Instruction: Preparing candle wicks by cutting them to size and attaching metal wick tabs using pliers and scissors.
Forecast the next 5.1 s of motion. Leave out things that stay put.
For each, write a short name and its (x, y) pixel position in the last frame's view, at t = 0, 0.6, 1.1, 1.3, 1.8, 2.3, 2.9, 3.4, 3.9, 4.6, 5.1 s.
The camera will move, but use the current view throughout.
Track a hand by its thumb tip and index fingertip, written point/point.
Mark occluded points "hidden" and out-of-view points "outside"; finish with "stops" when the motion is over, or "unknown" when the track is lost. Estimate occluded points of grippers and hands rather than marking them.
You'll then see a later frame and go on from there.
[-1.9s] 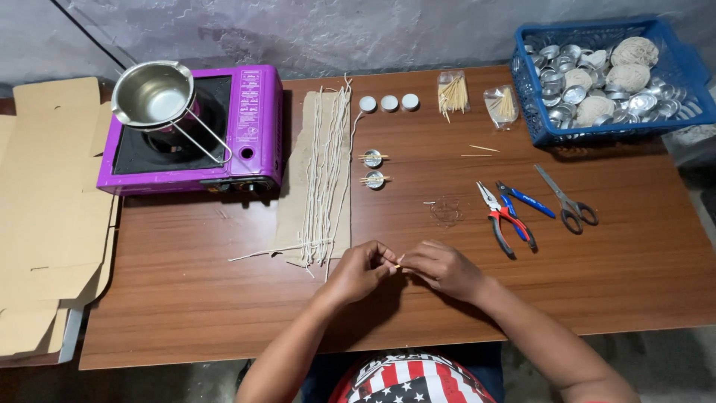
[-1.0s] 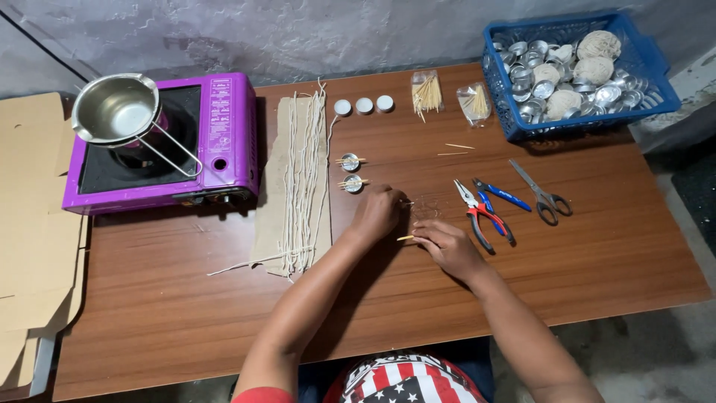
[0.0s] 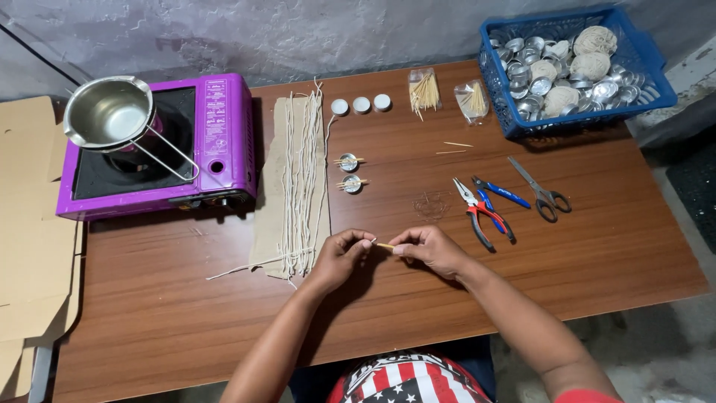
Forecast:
bound toothpick pair: (387, 246) (385, 250) (385, 252) (385, 253) (387, 256) (390, 261) (386, 261) (385, 261) (386, 260) (391, 266) (392, 270)
short wick piece: (373, 241) (375, 247) (378, 247) (378, 249) (382, 253) hidden hidden (379, 257) (381, 256) hidden hidden
left hand: (368, 242)/(373, 238) (374, 246)/(379, 244) (375, 246)/(379, 242) (376, 249)/(380, 246) (379, 253)/(382, 249) (377, 256)/(385, 261) (374, 258)/(381, 262) (373, 256)/(377, 255) (377, 256)/(380, 254) (378, 263)/(385, 269) (382, 269)/(388, 274)
right hand: (394, 254)/(389, 246) (390, 256)/(386, 251) (392, 257)/(389, 254) (392, 258)/(390, 256) (393, 261)/(392, 258) (394, 265)/(393, 261) (394, 267)/(394, 264) (394, 268)/(395, 265) (393, 266)/(393, 262) (394, 269)/(395, 269) (394, 272)/(397, 272)

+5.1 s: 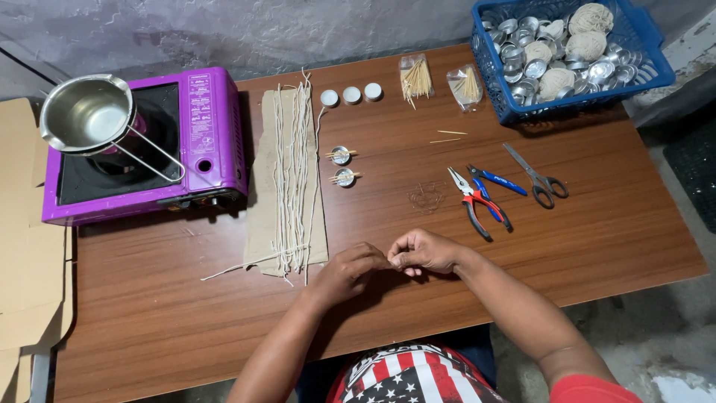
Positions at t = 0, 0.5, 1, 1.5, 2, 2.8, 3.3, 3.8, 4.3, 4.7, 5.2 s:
bound toothpick pair: (389, 264) (385, 261) (384, 270) (380, 256) (380, 248) (377, 255) (378, 254) (374, 251) (375, 243) (377, 241) (356, 228)
short wick piece: hidden (382, 261) (381, 270) (377, 256) (378, 247) (375, 256) (376, 254) (374, 251) (378, 243) (376, 241) (355, 230)
left hand: (379, 264)/(385, 269) (380, 263)/(379, 245) (385, 271)/(369, 259) (371, 266)/(372, 253) (372, 249)/(370, 248) (373, 259)/(370, 255) (375, 258)/(373, 254) (370, 258)/(370, 254) (365, 252)/(368, 242) (365, 245)/(368, 239) (339, 236)/(345, 227)
right hand: (392, 266)/(395, 266) (393, 264)/(394, 263) (390, 272)/(391, 264) (388, 259)/(396, 247) (389, 251)/(388, 247) (385, 254)/(384, 254) (385, 253)/(384, 253) (389, 252)/(386, 248) (393, 244)/(390, 242) (391, 243)/(388, 241) (487, 138)/(487, 131)

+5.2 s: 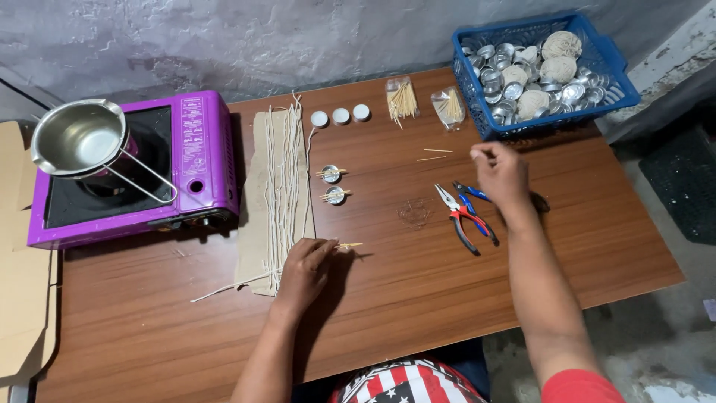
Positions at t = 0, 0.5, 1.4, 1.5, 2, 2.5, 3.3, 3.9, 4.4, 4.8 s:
bound toothpick pair: (348, 245) (346, 242) (314, 234) (312, 234) (312, 236) (321, 237) (339, 217) stops
short wick piece: (347, 246) (345, 243) (311, 235) (310, 235) (311, 237) (318, 238) (339, 217) stops
metal tealight cup: hidden hidden (397, 176) (364, 212) (350, 220) (342, 218) stops
long waxed wick string: (244, 282) (244, 282) (244, 282) (244, 282) (244, 282) (244, 282) (244, 282) (244, 282) (244, 282) (270, 272)
left hand: (331, 253)/(337, 244) (334, 250)/(337, 242) (302, 244)/(302, 235) (300, 242)/(301, 234) (302, 242)/(302, 235) (308, 243)/(309, 236) (326, 229)/(330, 215) (307, 235)/(304, 222) (265, 263)/(272, 251) (272, 274)/(275, 268)
right hand: (472, 156)/(471, 149) (500, 113)/(512, 106) (412, 178)/(406, 162) (377, 215)/(370, 199) (353, 234)/(359, 211) (343, 234)/(348, 208) (356, 218)/(350, 215) (357, 213)/(350, 210) (366, 237)/(358, 226) (391, 263)/(384, 259)

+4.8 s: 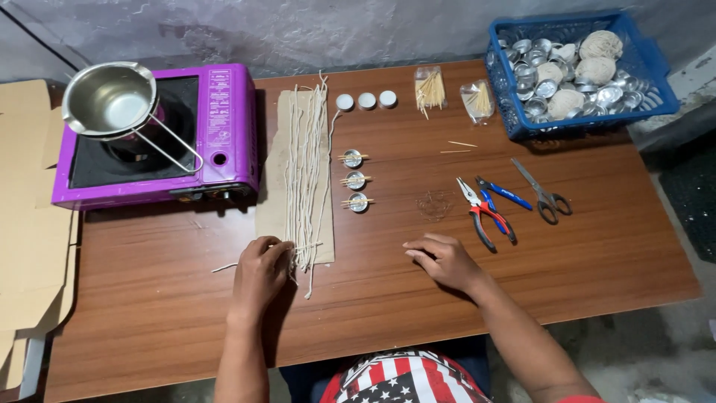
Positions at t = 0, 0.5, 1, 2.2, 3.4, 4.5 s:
long waxed wick string: (289, 250) (229, 264) (296, 252) (327, 270) (332, 277) (307, 274)
black-handled scissors: (543, 194) (544, 194) (548, 193) (384, 275) (387, 280) (390, 285)
left hand: (287, 253)/(291, 247) (275, 249)/(274, 247) (316, 249)/(327, 235) (361, 255)/(359, 251) (367, 259)/(365, 257) (345, 258)/(347, 253)
right hand: (408, 252)/(401, 247) (559, 204)/(555, 193) (550, 213)/(552, 196) (387, 293)/(382, 279) (385, 295)/(382, 284) (391, 304)/(389, 289)

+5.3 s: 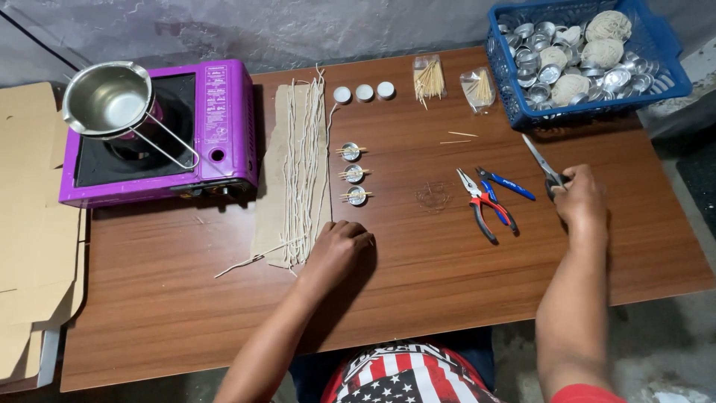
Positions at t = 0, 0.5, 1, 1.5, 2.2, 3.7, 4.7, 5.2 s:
left hand: (359, 244)/(371, 236) (372, 234)/(368, 240) (378, 237)/(375, 234) (365, 234)/(362, 229) (348, 267)/(341, 264) (333, 257)/(327, 262) stops
right hand: (559, 187)/(566, 176) (557, 179)/(550, 173) (561, 174)/(563, 167) (564, 177)/(568, 170) (457, 134)/(438, 107) (430, 113)/(439, 115) (441, 117)/(447, 120) (435, 104)/(433, 103)

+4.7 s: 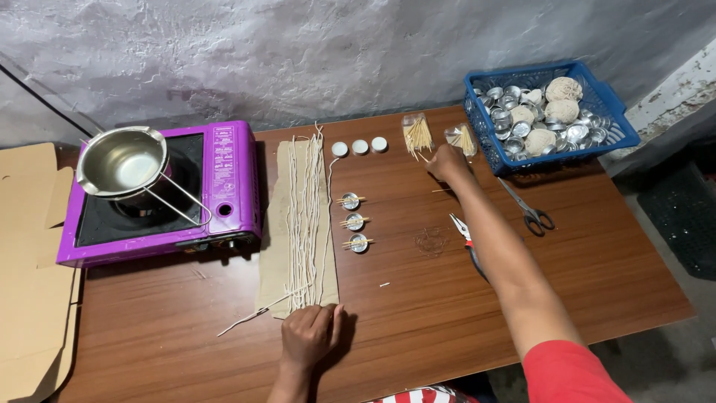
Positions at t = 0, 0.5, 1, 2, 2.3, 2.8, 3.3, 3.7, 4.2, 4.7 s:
wooden toothpick pair: (425, 158) (419, 152) (425, 159) (387, 270) (390, 274) (384, 273) (388, 284) (382, 279) (369, 266) (371, 275)
single wooden toothpick: hidden hidden (421, 158) (442, 172) stops
left hand: (340, 306)/(335, 311) (339, 305)/(333, 313) (337, 302)/(332, 304) (383, 272)/(378, 263) (380, 270)/(376, 263) (373, 269)/(367, 262) (378, 286)/(383, 284) (368, 285)/(372, 281) (363, 276)/(366, 271) (369, 281)/(369, 277)
right hand: (431, 167)/(438, 170) (425, 156)/(423, 155) (430, 162)/(434, 154) (389, 278)/(392, 264) (394, 276)/(392, 269) (392, 276)/(390, 272) (392, 285)/(394, 285) (395, 276)/(394, 275) (463, 225)/(463, 221) (449, 232)/(450, 228)

